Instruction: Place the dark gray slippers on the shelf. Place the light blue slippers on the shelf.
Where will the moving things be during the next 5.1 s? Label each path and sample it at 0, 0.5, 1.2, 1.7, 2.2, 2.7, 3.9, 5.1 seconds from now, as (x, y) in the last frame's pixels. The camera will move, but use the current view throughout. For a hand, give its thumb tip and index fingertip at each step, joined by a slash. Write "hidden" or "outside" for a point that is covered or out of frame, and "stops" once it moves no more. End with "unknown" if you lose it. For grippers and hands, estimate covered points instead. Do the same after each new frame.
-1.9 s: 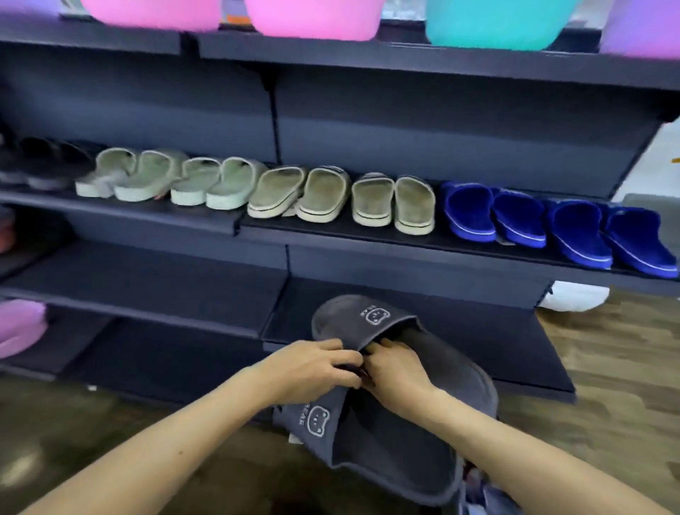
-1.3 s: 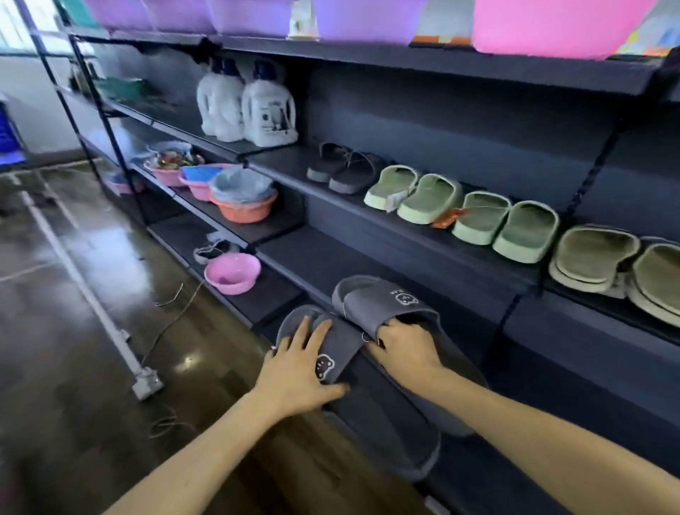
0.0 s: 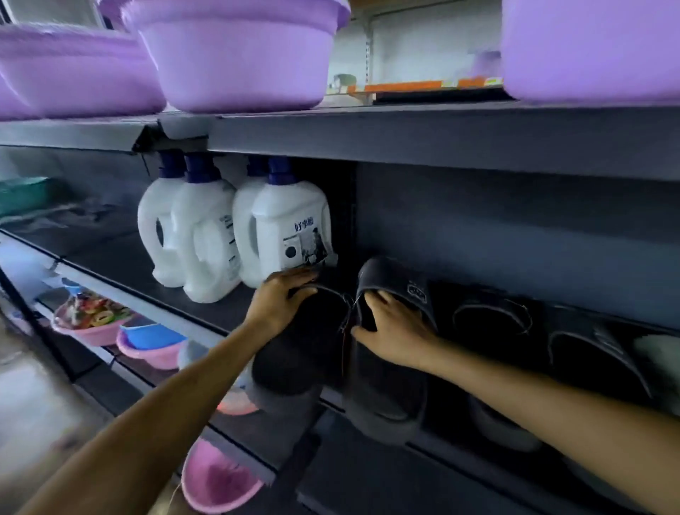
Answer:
dark gray slipper with bear logo: (300, 345) (312, 315) (312, 315) (323, 320) hidden hidden hidden hidden
dark gray slipper with bear logo: (391, 345) (401, 333) (391, 333) (390, 330) hidden hidden hidden hidden
left hand: (313, 287)/(317, 273) (327, 275)/(338, 264) (359, 284)/(372, 272) (491, 318)/(499, 310) unknown
right hand: (347, 324)/(359, 286) (360, 305)/(380, 289) (363, 277)/(380, 283) (528, 350)/(508, 340) unknown

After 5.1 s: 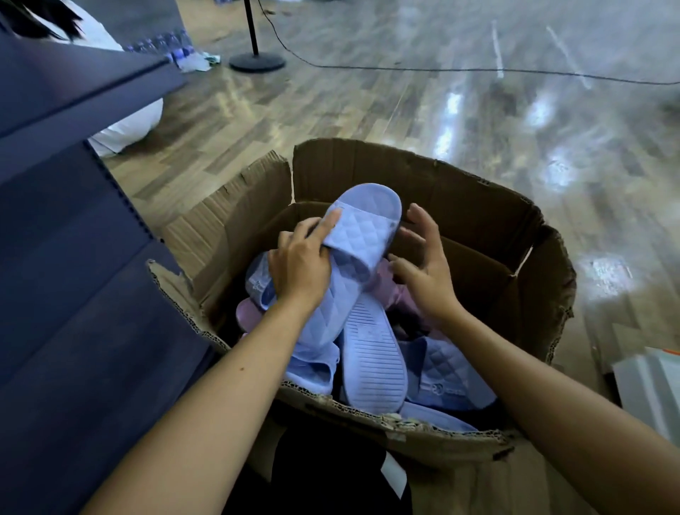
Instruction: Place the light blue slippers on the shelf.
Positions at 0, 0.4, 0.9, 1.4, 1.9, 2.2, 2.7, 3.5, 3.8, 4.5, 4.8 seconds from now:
light blue quilted slipper: (345, 265) (350, 270) (331, 260) (336, 251) (304, 247) (335, 286) (343, 282) (343, 279) (339, 273) (353, 290) (353, 290)
light blue quilted slipper: (448, 372) (449, 382) (447, 313) (454, 286) (477, 371) (477, 371) (471, 371) (469, 283) (466, 278) (422, 82) (533, 139)
light blue quilted slipper: hidden hidden hidden hidden hidden hidden hidden (453, 385) (453, 385) (297, 251) (325, 238)
left hand: (318, 241)/(332, 204) (328, 242)/(343, 210) (306, 243)/(308, 204) (297, 242)/(302, 193) (277, 238)/(265, 197) (331, 290)/(334, 274) (339, 301)/(345, 290) (336, 285)/(334, 266) (364, 288)/(355, 265) (357, 275)/(325, 219) (359, 293)/(330, 253)
right hand: (386, 258)/(405, 207) (411, 367)/(418, 336) (419, 290)/(420, 265) (433, 275)/(425, 260) (434, 221)/(421, 213) (447, 316)/(434, 306) (471, 328)/(461, 302) (430, 239)/(408, 220) (416, 220)/(407, 222) (421, 82)/(417, 71) (479, 110)/(483, 95)

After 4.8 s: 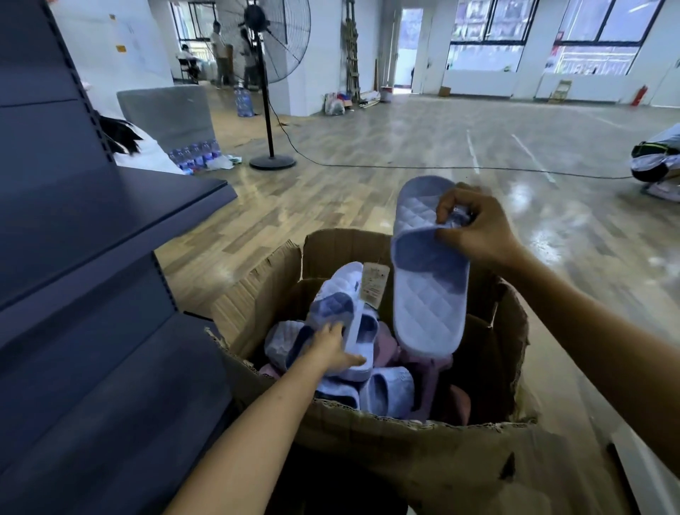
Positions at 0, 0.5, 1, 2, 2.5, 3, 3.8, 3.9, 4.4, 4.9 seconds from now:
light blue quilted slipper: (430, 268) (430, 358) (409, 354) (125, 243) (15, 234) (104, 192) (138, 175) (139, 174) (150, 170) (145, 171)
light blue quilted slipper: (338, 308) (348, 313) (343, 310) outside outside outside (53, 188) (53, 188) (70, 183) (70, 188)
left hand: (365, 354)/(339, 322) (359, 333)/(348, 330) (367, 312)/(350, 298) outside outside (68, 223)/(50, 208) (128, 193)/(102, 192) (129, 194)/(99, 197) (133, 214)/(124, 198) (116, 215)/(94, 188)
right hand: (435, 230)/(436, 222) (424, 338)/(424, 323) (400, 333)/(398, 312) (68, 183)/(57, 181) (4, 270)/(12, 238) (106, 209)/(96, 195) (151, 187)/(155, 186) (153, 188)/(154, 186) (151, 195)/(154, 181) (143, 199)/(152, 184)

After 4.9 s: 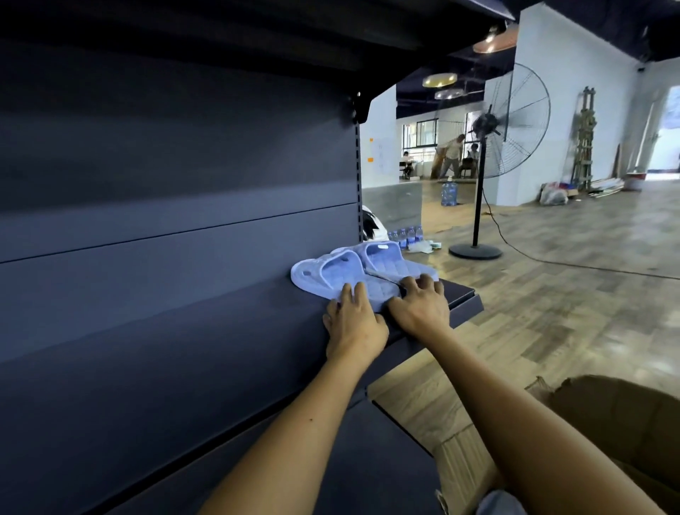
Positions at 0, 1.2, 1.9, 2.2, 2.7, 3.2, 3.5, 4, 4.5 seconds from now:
light blue quilted slipper: hidden outside outside outside (621, 502) (437, 364) (314, 299) (209, 368) (223, 338)
light blue quilted slipper: hidden outside outside outside outside outside (450, 356) (304, 366) (283, 336)
left hand: (371, 312)/(359, 281) outside outside outside outside (449, 425)/(460, 432) (289, 343)/(300, 348) (153, 395)/(104, 352) (236, 384)/(215, 347)
right hand: (394, 298)/(401, 282) outside outside outside outside outside (467, 295)/(469, 287) (263, 343)/(272, 296) (250, 342)/(259, 361)

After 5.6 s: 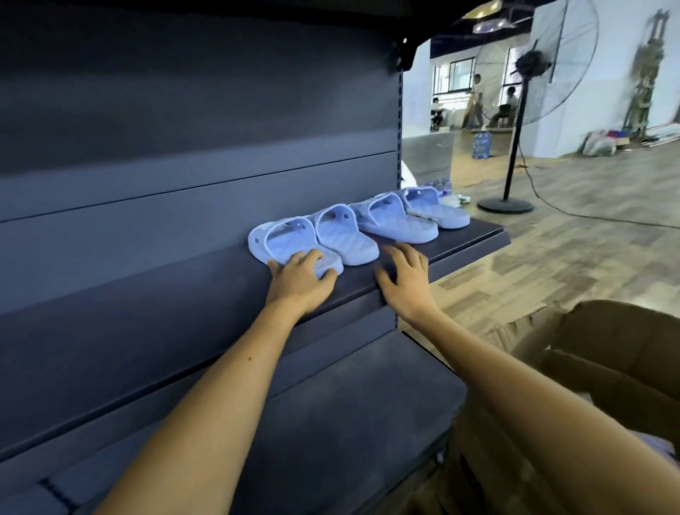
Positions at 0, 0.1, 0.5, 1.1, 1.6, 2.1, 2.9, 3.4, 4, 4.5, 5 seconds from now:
light blue quilted slipper: (586, 457) (586, 457) (586, 457) (586, 457) (586, 457) (586, 457) (586, 457) (618, 443) (602, 444) (596, 428) (571, 394)
left hand: (330, 267)/(321, 257) (330, 259)/(320, 247) (588, 386)/(576, 375) (586, 499)/(560, 478) outside/(587, 487) (558, 467)/(554, 465) (624, 504)/(650, 508) (612, 465)/(598, 459) (606, 481)/(595, 468) (598, 413)/(589, 442) (555, 409)/(547, 387)
right hand: (380, 268)/(383, 245) (404, 285)/(404, 260) (578, 388)/(567, 373) outside/(621, 510) (607, 479)/(634, 459) (629, 460)/(634, 454) (657, 493)/(634, 502) outside (642, 465)/(652, 440) (638, 467)/(620, 449) outside/(658, 465)

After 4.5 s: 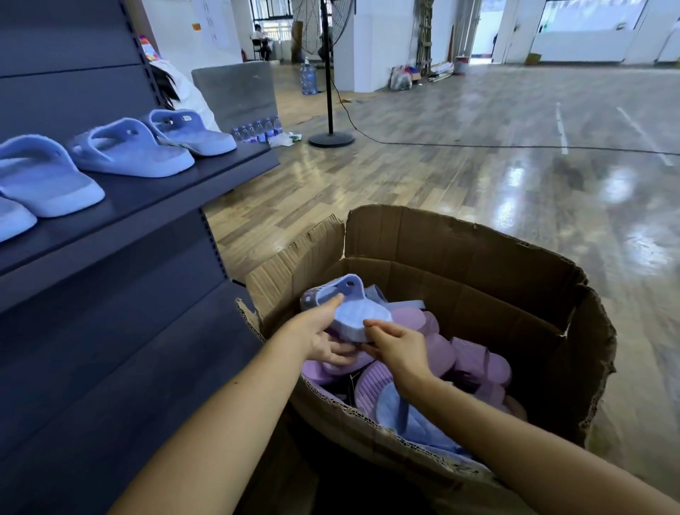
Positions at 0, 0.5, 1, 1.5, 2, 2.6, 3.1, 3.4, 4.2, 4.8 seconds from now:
light blue quilted slipper: (348, 310) (333, 290) (305, 214) (288, 242) (262, 263) (234, 259) outside outside outside outside
light blue quilted slipper: (388, 301) (388, 301) (347, 310) (325, 321) (330, 324) (346, 271) (115, 246) outside outside outside
left hand: (348, 298)/(349, 323) (320, 307)/(318, 290) (266, 252)/(259, 223) (251, 281)/(244, 252) (235, 279)/(229, 271) (209, 274)/(203, 258) outside outside outside outside
right hand: (371, 328)/(362, 320) (399, 318)/(390, 321) (379, 318)/(383, 291) (328, 332)/(331, 288) (335, 345)/(334, 314) (323, 265)/(334, 259) (64, 254)/(96, 195) outside outside outside

